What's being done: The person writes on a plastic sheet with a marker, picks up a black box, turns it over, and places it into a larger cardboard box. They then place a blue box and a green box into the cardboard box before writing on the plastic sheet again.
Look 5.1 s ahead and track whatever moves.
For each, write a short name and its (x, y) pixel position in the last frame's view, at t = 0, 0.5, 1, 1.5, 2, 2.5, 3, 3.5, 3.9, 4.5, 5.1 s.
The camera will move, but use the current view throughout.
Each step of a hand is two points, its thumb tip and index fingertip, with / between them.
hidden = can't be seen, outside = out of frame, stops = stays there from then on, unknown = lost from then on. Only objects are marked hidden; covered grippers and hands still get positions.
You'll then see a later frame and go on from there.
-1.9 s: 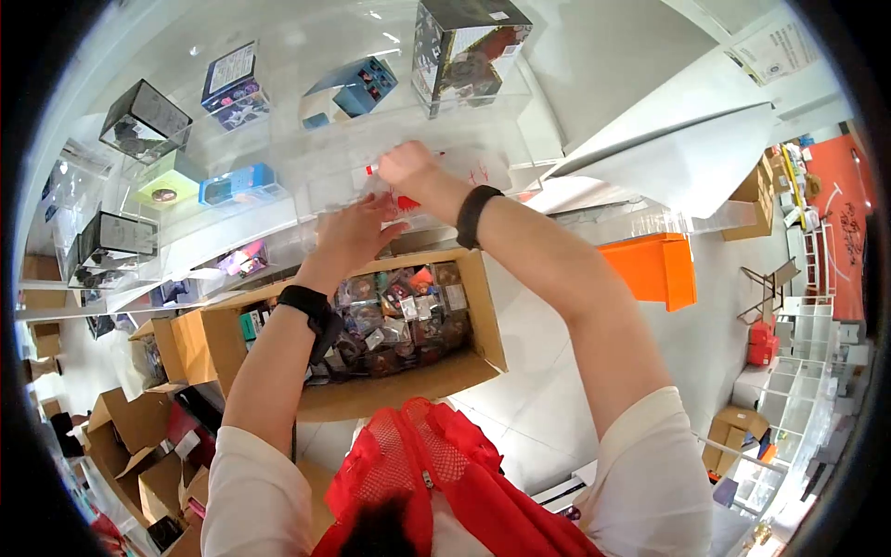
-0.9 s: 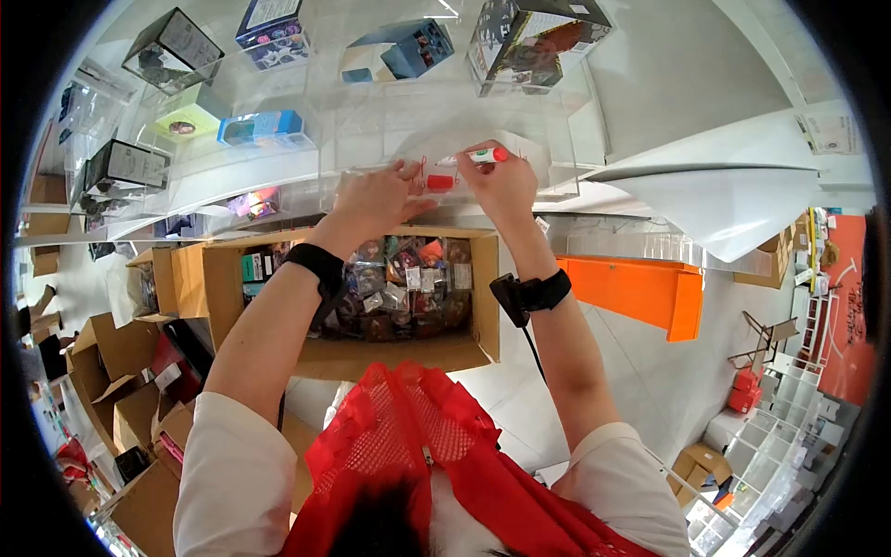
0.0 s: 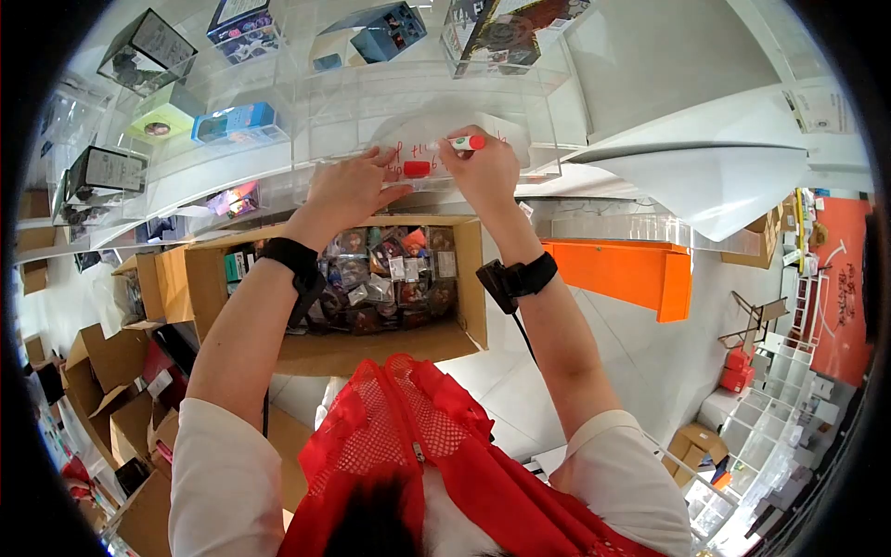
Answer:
white marker with red end: (465, 143) (422, 121) hidden hidden hidden hidden hidden hidden hidden hidden hidden
black and white anime card box: (510, 28) (510, 28) (510, 28) (500, 14) (474, 149) (442, 271) (88, 358) (80, 378) (97, 407) (111, 420) (122, 432)
left hand: (406, 192)/(395, 173) (404, 189)/(392, 150) (405, 190)/(393, 140) (404, 187)/(399, 139) (382, 203)/(378, 159) (300, 391)/(322, 311) unknown
right hand: (442, 143)/(456, 141) (431, 130)/(437, 123) (454, 90)/(477, 60) (521, 21)/outside (614, 151)/(575, 111) (495, 488)/(462, 356) unknown

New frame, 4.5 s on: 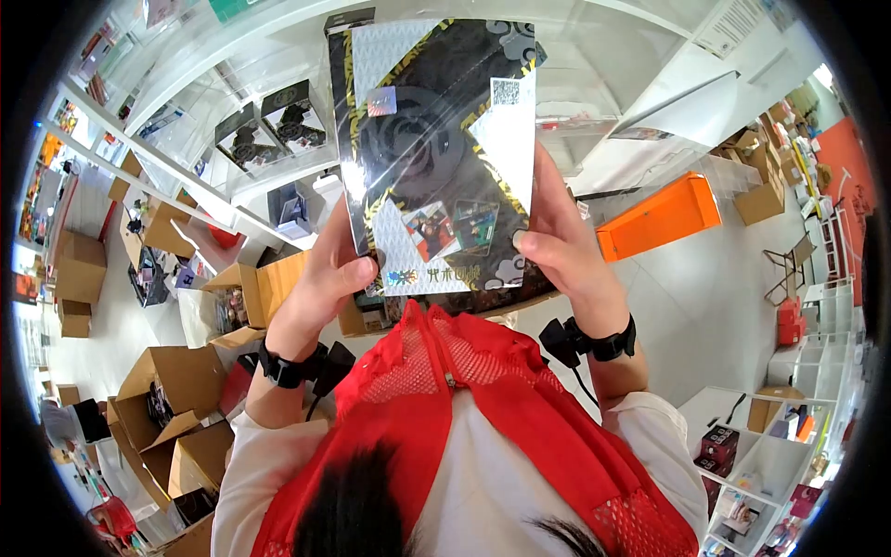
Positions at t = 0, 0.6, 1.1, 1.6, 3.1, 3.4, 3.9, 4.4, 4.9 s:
black and white anime card box: (439, 156) (450, 161) (443, 144) (442, 163) (435, 189) (450, 223) (429, 250) (443, 237) (474, 241)
left hand: (372, 265)/(379, 183) (393, 280)/(379, 176) (352, 223)/(388, 184) (375, 225)/(400, 187) (376, 235)/(388, 195) (350, 226)/(354, 179) (379, 235)/(375, 179) (385, 249)/(396, 210) (414, 259)/(408, 183)
right hand: (514, 240)/(518, 126) (521, 251)/(521, 131) (498, 273)/(529, 117) (469, 299)/(498, 145) (481, 276)/(521, 183) (457, 295)/(473, 221) (481, 272)/(474, 212) (521, 258)/(501, 197) (494, 268)/(508, 167)

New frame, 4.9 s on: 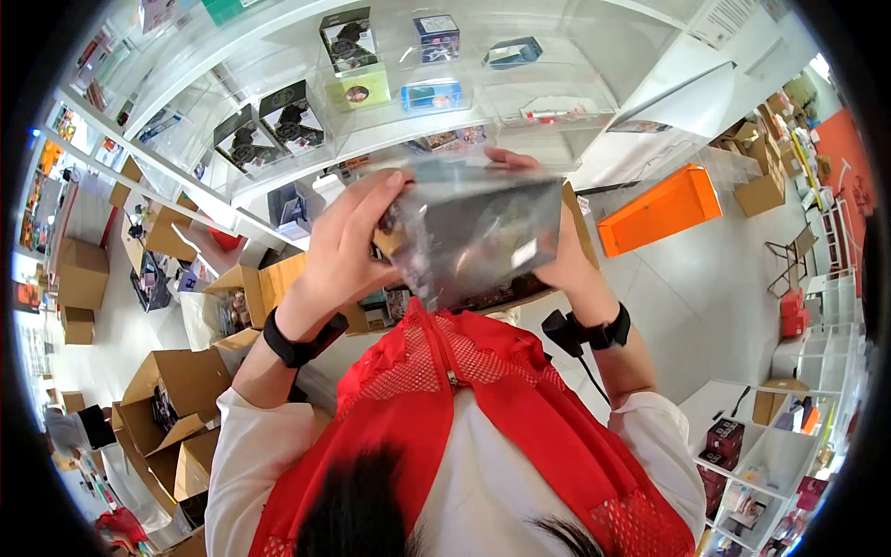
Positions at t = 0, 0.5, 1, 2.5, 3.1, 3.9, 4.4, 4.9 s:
black and white anime card box: (471, 231) (456, 216) (487, 260) (491, 198) (476, 196) (470, 193) (469, 194) (476, 199)
left hand: (411, 251)/(402, 173) (377, 245)/(410, 171) (406, 279)/(478, 184) (445, 288)/(432, 167) (436, 299)/(418, 188) (445, 286)/(425, 194) (440, 287)/(423, 195) (449, 292)/(430, 196)
right hand: (491, 257)/(503, 156) (520, 266)/(477, 254) (535, 265)/(494, 190) (538, 162)/(491, 157) (535, 163)/(486, 155) (499, 172)/(499, 142) (502, 175)/(498, 141) (508, 184)/(506, 143)

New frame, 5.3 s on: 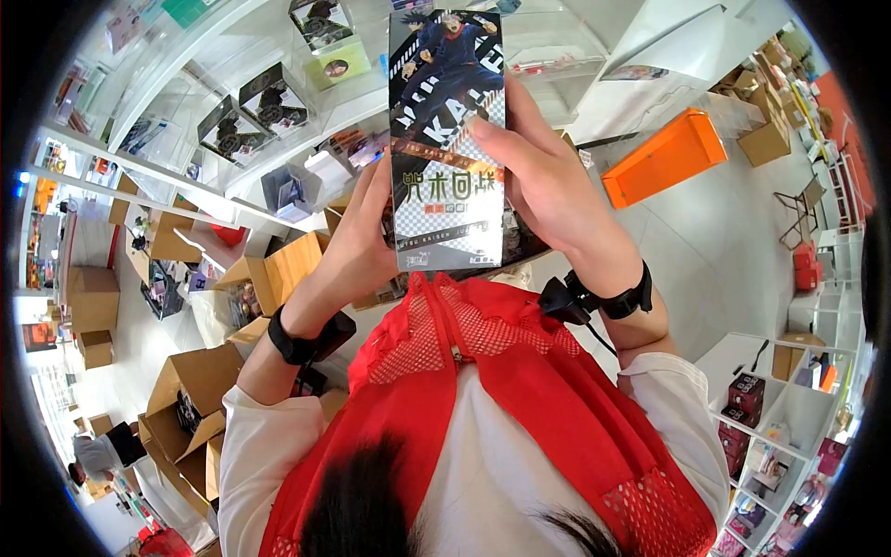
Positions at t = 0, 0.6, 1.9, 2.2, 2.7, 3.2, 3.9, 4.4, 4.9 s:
black and white anime card box: (447, 142) (465, 137) (432, 110) (425, 105) (419, 106) (415, 153) (391, 86) (409, 81) (409, 84)
left hand: (433, 245)/(408, 148) (438, 239)/(413, 142) (428, 254)/(385, 136) (419, 231)/(387, 128) (406, 219)/(396, 128) (335, 141)/(433, 148) (286, 210)/(393, 124) (346, 202)/(352, 118) (332, 187)/(368, 126)
right hand: (473, 123)/(473, 72) (505, 177)/(507, 68) (477, 155)/(478, 48) (471, 163)/(472, 53) (478, 180)/(471, 64) (458, 181)/(428, 102) (457, 194)/(438, 151) (474, 195)/(462, 186) (475, 199)/(450, 194)

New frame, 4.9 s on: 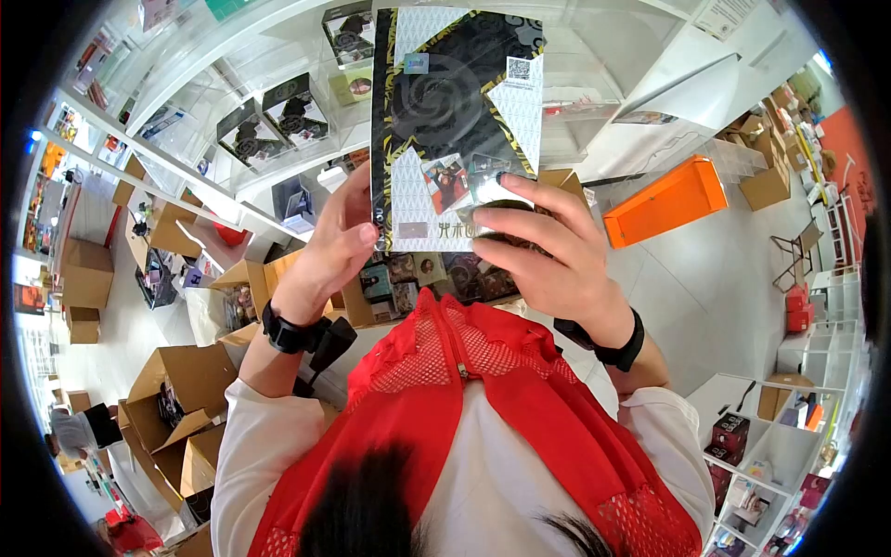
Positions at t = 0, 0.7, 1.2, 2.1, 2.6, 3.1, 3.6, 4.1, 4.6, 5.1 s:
black and white anime card box: (457, 131) (465, 138) (446, 135) (449, 131) (442, 142) (461, 169) (463, 181) (466, 192) (493, 251) (497, 265)
left hand: (380, 227)/(405, 161) (394, 243)/(399, 158) (378, 239)/(395, 167) (404, 213)/(360, 131) (435, 175)/(391, 121) (446, 190)/(414, 117) (448, 202)/(416, 125) (450, 213)/(414, 140) (460, 294)/(429, 179) (456, 333)/(424, 188)
right hand: (504, 249)/(485, 244) (520, 250)/(497, 217) (515, 250)/(524, 195) (496, 230)/(541, 135) (477, 230)/(515, 147) (506, 218)/(520, 169) (508, 226)/(519, 181) (509, 239)/(521, 199) (537, 311)/(546, 249) (543, 335)/(556, 267)

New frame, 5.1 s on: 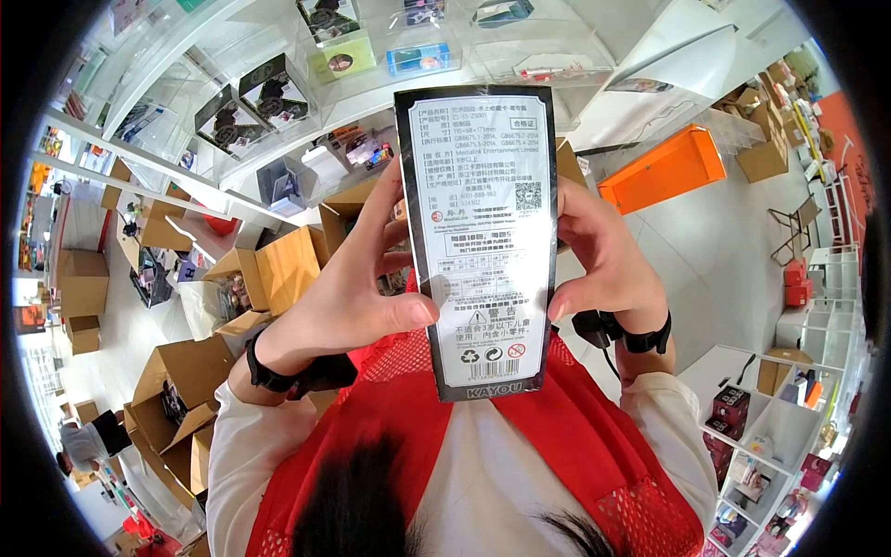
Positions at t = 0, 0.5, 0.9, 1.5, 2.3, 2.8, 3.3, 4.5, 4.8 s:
black and white anime card box: (480, 240) (480, 241) (473, 235) (433, 199) (580, 72) (605, 60) (575, 65) (532, 65) (529, 66)
left hand: (432, 322)/(399, 159) (434, 316)/(399, 160) (438, 306)/(399, 157) (416, 211)/(405, 157) (590, 68)/(535, 58) (611, 61)/(559, 47) (579, 67)/(524, 54) (528, 63)/(503, 57) (526, 64)/(502, 60)
right hand: (535, 317)/(548, 240) (532, 317)/(546, 243) (527, 312)/(542, 236) (498, 209)/(506, 181) (603, 84)/(602, 79) (532, 74)/(526, 69) (544, 73)/(544, 72) (560, 50)/(566, 55) (562, 49)/(570, 54)

